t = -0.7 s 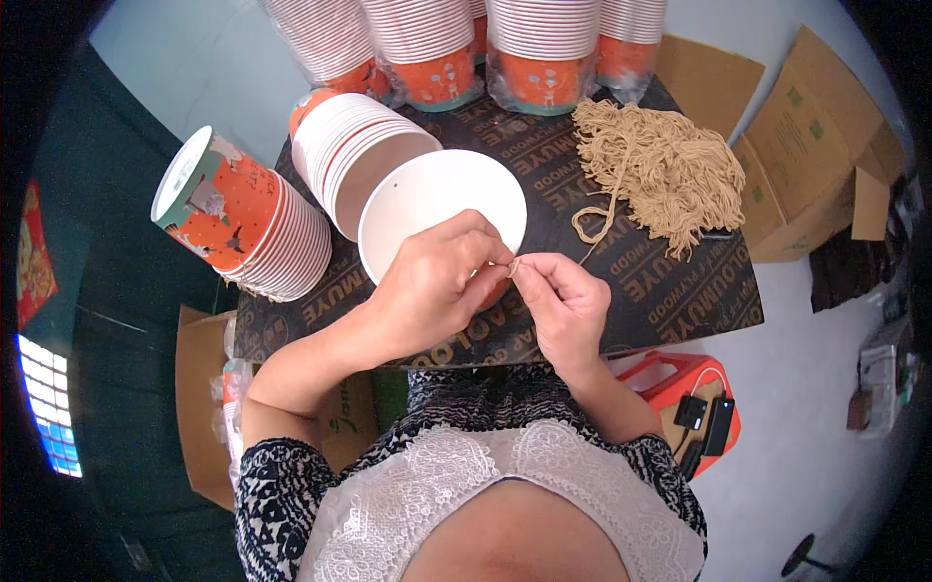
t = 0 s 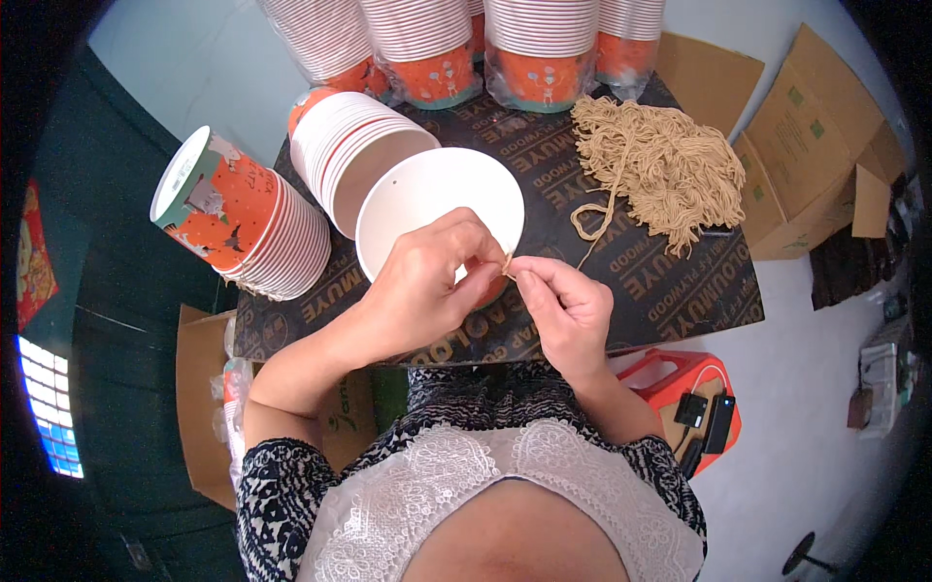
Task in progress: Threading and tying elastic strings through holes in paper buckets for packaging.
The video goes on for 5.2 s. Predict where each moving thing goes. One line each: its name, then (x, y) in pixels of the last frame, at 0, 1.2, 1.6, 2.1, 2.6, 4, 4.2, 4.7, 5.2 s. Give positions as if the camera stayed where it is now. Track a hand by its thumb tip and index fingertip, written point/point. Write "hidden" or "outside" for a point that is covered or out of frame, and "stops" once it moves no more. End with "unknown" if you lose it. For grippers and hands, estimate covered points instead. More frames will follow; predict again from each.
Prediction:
tan elastic string: (508, 266) (501, 269) (503, 268) (498, 273) (498, 275) (493, 273) (500, 271) (518, 278) (547, 295)
left hand: (489, 269)/(488, 263) (488, 271)/(485, 263) (485, 269)/(483, 261) (482, 269)/(479, 261) (474, 284)/(479, 273) (483, 285)/(486, 266) (482, 282)/(485, 271) (467, 277)/(469, 271) (369, 245)/(403, 228)
right hand: (519, 277)/(509, 263) (509, 269)/(507, 268) (511, 271)/(513, 259) (501, 280)/(510, 276) (506, 269)/(508, 261) (499, 275)/(496, 277) (500, 276)/(496, 277) (542, 282)/(544, 286) (581, 313)/(578, 319)

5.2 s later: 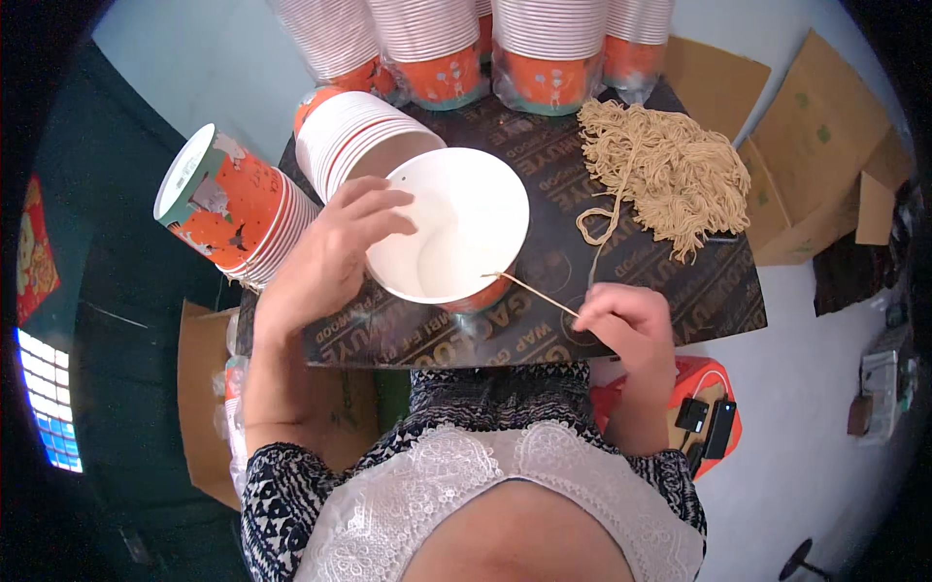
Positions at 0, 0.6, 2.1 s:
orange paper bucket with white interior: (446, 228) (434, 217) (453, 251)
tan elastic string: (550, 300) (563, 262) (529, 254)
left hand: (372, 248)/(406, 232) (512, 260)/(497, 239) (491, 342)/(484, 330)
right hand: (584, 318)/(580, 324) (604, 358)/(594, 353) (555, 261)/(544, 306)

